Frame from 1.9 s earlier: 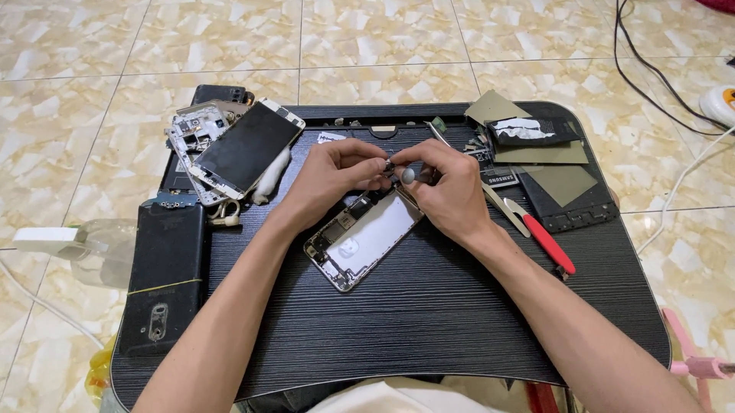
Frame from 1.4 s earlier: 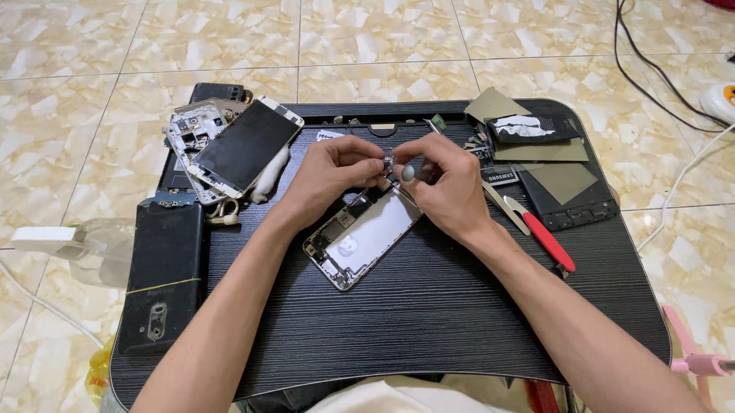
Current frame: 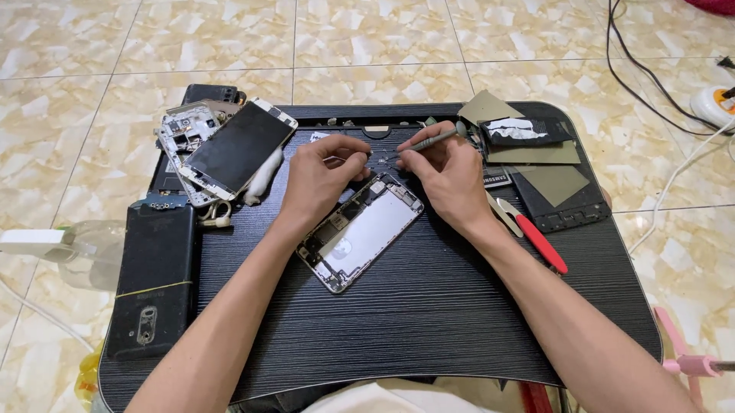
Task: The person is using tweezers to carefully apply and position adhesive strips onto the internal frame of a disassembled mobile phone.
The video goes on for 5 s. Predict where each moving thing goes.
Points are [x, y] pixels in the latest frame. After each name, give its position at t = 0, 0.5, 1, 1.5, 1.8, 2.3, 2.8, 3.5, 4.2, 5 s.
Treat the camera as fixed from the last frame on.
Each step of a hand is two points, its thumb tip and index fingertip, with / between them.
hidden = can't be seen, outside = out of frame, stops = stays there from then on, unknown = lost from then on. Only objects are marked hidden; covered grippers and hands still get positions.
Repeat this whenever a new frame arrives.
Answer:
right hand: [405, 156]/[410, 146] [404, 157]/[409, 146] [385, 160]/[392, 149] [385, 161]/[392, 149] [388, 157]/[399, 146] [399, 150]/[409, 141] [397, 151]/[407, 142] [396, 151]/[406, 142] [402, 147]/[414, 141] [394, 154]/[400, 148]

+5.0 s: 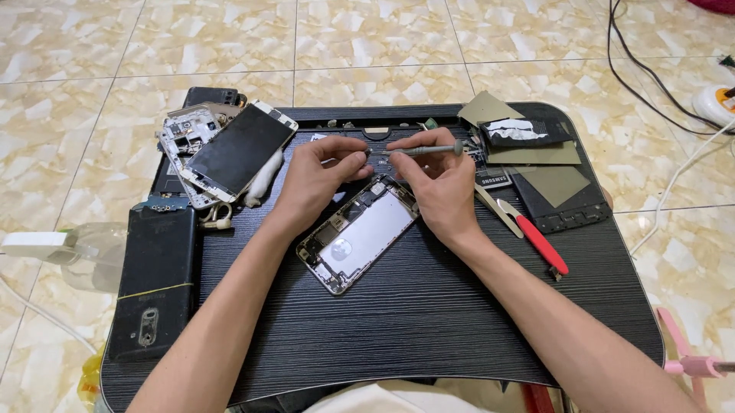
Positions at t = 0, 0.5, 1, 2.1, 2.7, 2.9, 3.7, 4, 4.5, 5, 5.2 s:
grey precision screwdriver: [420, 150] [418, 152] [417, 152] [415, 155] [407, 146] stops
small black phone flex component: [367, 155] [367, 155] [367, 155] [371, 158] [374, 165] stops
left hand: [362, 157]/[366, 143] [363, 157]/[366, 145] [364, 157]/[366, 146] [366, 159]/[368, 149] [370, 163]/[373, 153] stops
right hand: [393, 155]/[399, 148] [390, 159]/[397, 150] [391, 159]/[398, 150] [393, 162]/[389, 151] [390, 158]/[428, 99] [398, 153]/[429, 98] [398, 156]/[427, 107] [393, 154]/[423, 113] [390, 157]/[418, 112] stops

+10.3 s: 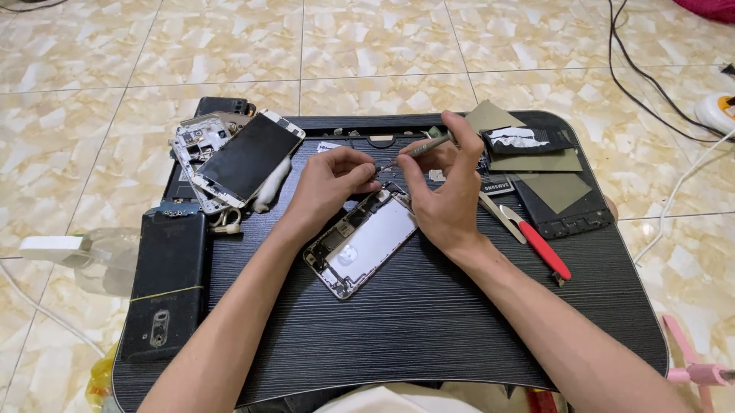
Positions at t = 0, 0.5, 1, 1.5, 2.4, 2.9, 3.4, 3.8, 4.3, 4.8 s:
grey precision screwdriver: [419, 150] [424, 147] [424, 146] [424, 147] [425, 147] [429, 149] [434, 146] stops
small black phone flex component: [377, 170] [377, 170] [378, 170] [379, 170] [378, 169] [360, 175] hidden hidden hidden hidden
left hand: [373, 168]/[375, 161] [371, 167]/[374, 160] [371, 168]/[375, 161] [373, 169]/[375, 160] [367, 167]/[374, 157] [349, 158]/[369, 165] [388, 186]/[387, 181] [385, 184]/[386, 180] [371, 177]/[371, 173] [370, 178]/[376, 172]
right hand: [402, 157]/[448, 111] [410, 151]/[462, 108] [408, 151]/[459, 110] [409, 151]/[460, 110] [410, 151]/[460, 109] [413, 155]/[461, 109] [418, 151]/[468, 108] stops

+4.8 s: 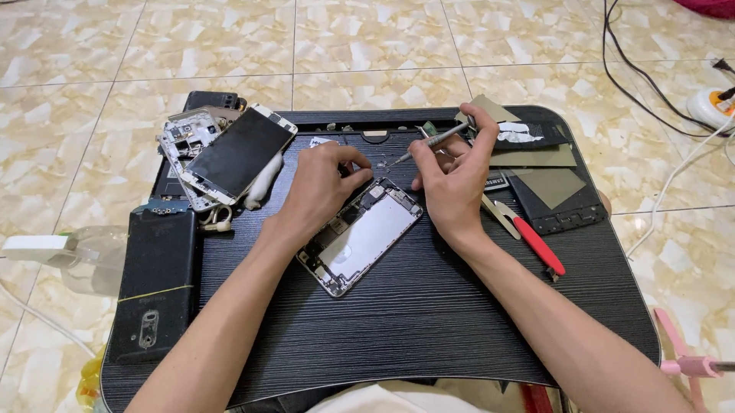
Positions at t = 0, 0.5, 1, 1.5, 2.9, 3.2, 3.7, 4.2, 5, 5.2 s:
open silver phone chassis: [358, 237] [358, 237] [358, 237] [358, 237] [350, 223] [360, 214] [353, 204] [362, 235] [363, 248] [357, 251]
grey precision screwdriver: [432, 141] [435, 160] [431, 169] [439, 162] [442, 156] [442, 158] [424, 194] [407, 229] stops
metal tweezers: hidden [427, 135] [427, 135] [427, 135] [427, 135] [427, 135] [427, 135] [443, 151] [439, 146] [429, 145]
left hand: [366, 174]/[372, 168] [352, 167]/[355, 153] [343, 184]/[351, 178] [346, 176]/[354, 169] [375, 177]/[370, 171] [369, 185]/[371, 154] [338, 139]/[350, 155] [369, 184]/[373, 189] [377, 198]/[372, 181] [371, 195]/[365, 184]
right hand: [419, 145]/[464, 106] [427, 145]/[447, 111] [436, 135]/[440, 115] [450, 130]/[461, 111] [466, 124]/[478, 107] [466, 125]/[477, 109] [407, 195]/[407, 178] [445, 158]/[454, 154] [454, 153]/[453, 155] [443, 151]/[441, 149]

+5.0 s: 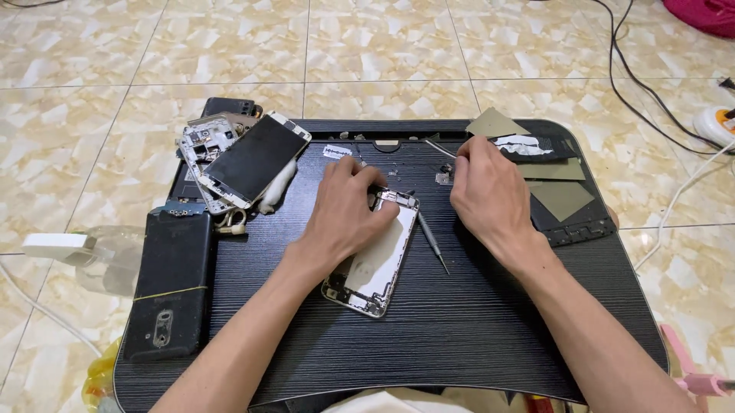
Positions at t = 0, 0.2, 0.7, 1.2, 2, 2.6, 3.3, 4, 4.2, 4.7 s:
open silver phone chassis: [372, 252] [367, 256] [354, 265] stops
metal tweezers: [449, 154] [440, 153] [347, 175] [297, 206] [304, 205] [298, 219] [305, 213] [350, 182] [359, 177] [371, 178]
small white cotton tuft: hidden hidden hidden hidden hidden [273, 217] [276, 215] [317, 175] [325, 169] [338, 172]
left hand: [385, 203]/[381, 187] [379, 201]/[374, 190] [300, 200]/[304, 188] [261, 186]/[267, 171] [276, 188]/[275, 188] [271, 187]/[272, 186] [272, 185]/[273, 186] [270, 183]/[267, 186] [286, 163]/[290, 165] [348, 178]/[350, 166]
right hand: [463, 160]/[462, 162] [452, 158]/[450, 156] [361, 180]/[355, 175] [314, 198]/[313, 199] [317, 195]/[322, 201] [307, 206]/[314, 212] [317, 201]/[323, 210] [363, 184]/[356, 185] [372, 180]/[364, 179] [380, 177]/[371, 178]

